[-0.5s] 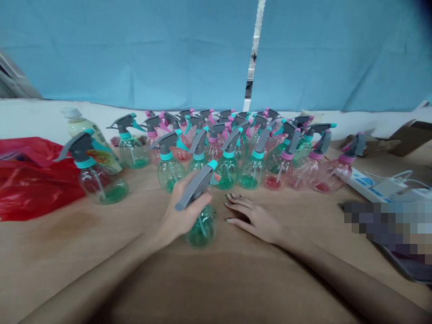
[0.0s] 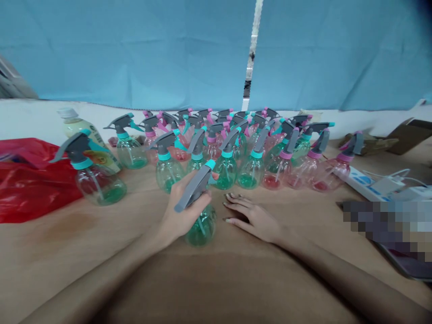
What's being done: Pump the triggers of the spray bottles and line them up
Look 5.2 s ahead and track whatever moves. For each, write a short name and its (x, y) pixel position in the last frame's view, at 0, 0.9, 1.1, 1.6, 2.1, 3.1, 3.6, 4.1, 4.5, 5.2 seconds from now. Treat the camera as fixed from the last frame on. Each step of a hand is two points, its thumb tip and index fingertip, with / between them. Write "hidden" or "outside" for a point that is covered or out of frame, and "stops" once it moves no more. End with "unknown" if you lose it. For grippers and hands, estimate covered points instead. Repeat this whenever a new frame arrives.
green spray bottle with gray head: (199, 212) (199, 214) (199, 214) (199, 212) (199, 212) (199, 214) (199, 212) (194, 215) (190, 217) (129, 189)
left hand: (209, 192)/(217, 176) (209, 193)/(216, 188) (208, 194)/(214, 191) (212, 190)/(216, 182) (212, 190)/(217, 179) (213, 188)/(212, 192) (214, 188)/(217, 179) unknown

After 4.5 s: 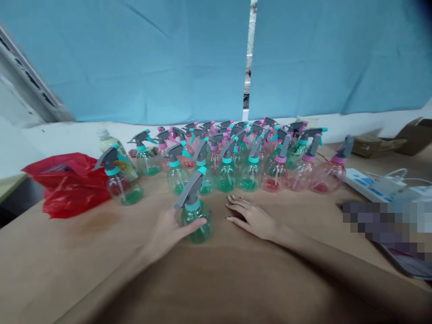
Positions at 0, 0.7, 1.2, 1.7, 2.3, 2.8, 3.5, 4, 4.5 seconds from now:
green spray bottle with gray head: (195, 214) (146, 191) (149, 184) (149, 180) stops
green spray bottle with gray head: (177, 172) (177, 172) (176, 177) (176, 180) (184, 234) (212, 212) (209, 209) stops
left hand: (199, 218)/(195, 204) (150, 192)/(143, 184) (151, 184)/(144, 181) (142, 202)/(135, 186) (194, 212)/(194, 194) (219, 195)/(228, 184) (218, 194)/(225, 187) (218, 194)/(227, 175) (219, 194)/(227, 176)
right hand: (230, 221)/(225, 207) (176, 194)/(186, 174) (165, 184)/(181, 163) (167, 187)/(181, 169) (176, 261)/(186, 218) (237, 228)/(233, 202) (239, 217)/(233, 201) stops

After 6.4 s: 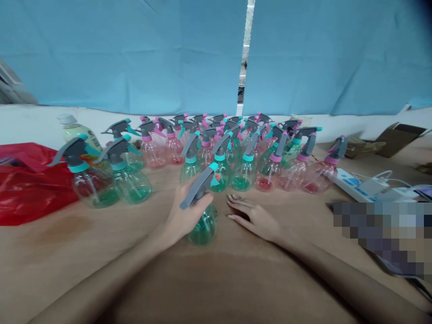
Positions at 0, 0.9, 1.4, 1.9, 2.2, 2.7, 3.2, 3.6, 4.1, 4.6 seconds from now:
left hand: (209, 195)/(217, 183) (210, 194)/(218, 181) (210, 195)/(219, 183) (210, 196)/(214, 195) (212, 196)/(219, 186) (212, 195)/(219, 181) (212, 196)/(222, 183) (211, 195)/(222, 184) (212, 194)/(219, 187) (211, 194)/(216, 190)

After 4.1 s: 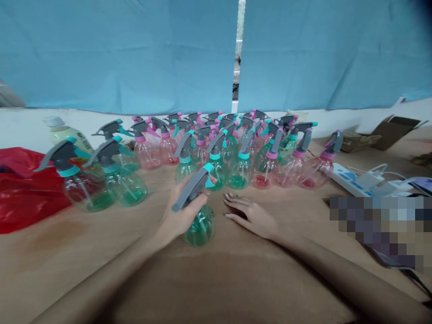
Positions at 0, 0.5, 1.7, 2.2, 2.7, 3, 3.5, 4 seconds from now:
left hand: (206, 195)/(214, 187) (205, 195)/(211, 191) (206, 194)/(214, 181) (205, 194)/(211, 190) (205, 196)/(212, 192) (204, 195)/(211, 190) (216, 196)/(215, 179) (215, 214)/(208, 183)

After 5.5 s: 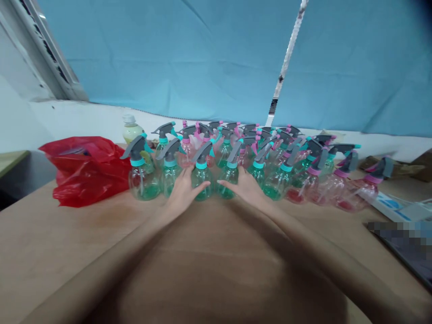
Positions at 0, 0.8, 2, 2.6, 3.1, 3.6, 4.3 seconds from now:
green spray bottle with gray head: (229, 175) (244, 204) (290, 215) (292, 212) (288, 212) (285, 209) (285, 210)
left hand: (209, 181)/(197, 164) (238, 202)/(227, 175) (271, 202)/(284, 186) (274, 202)/(285, 194) (272, 203)/(282, 192) (271, 200)/(280, 183) (272, 200)/(281, 182)
right hand: (220, 182)/(235, 167) (229, 213)/(243, 198) (269, 229)/(259, 213) (268, 226)/(258, 213) (269, 226)/(258, 213) (271, 219)/(263, 207) (272, 219)/(263, 208)

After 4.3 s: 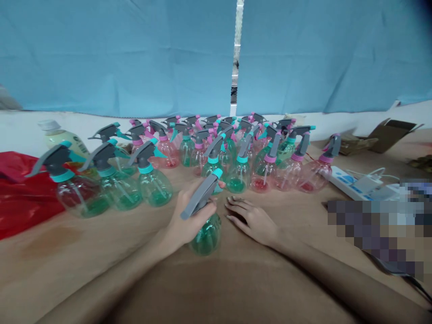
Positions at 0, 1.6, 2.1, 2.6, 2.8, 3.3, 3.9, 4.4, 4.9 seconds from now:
left hand: (213, 203)/(223, 182) (210, 203)/(219, 192) (212, 199)/(220, 182) (212, 199)/(220, 182) (212, 199)/(219, 187) (210, 200)/(214, 196) (209, 197)/(216, 185) (211, 197)/(218, 182) (210, 197)/(218, 182)

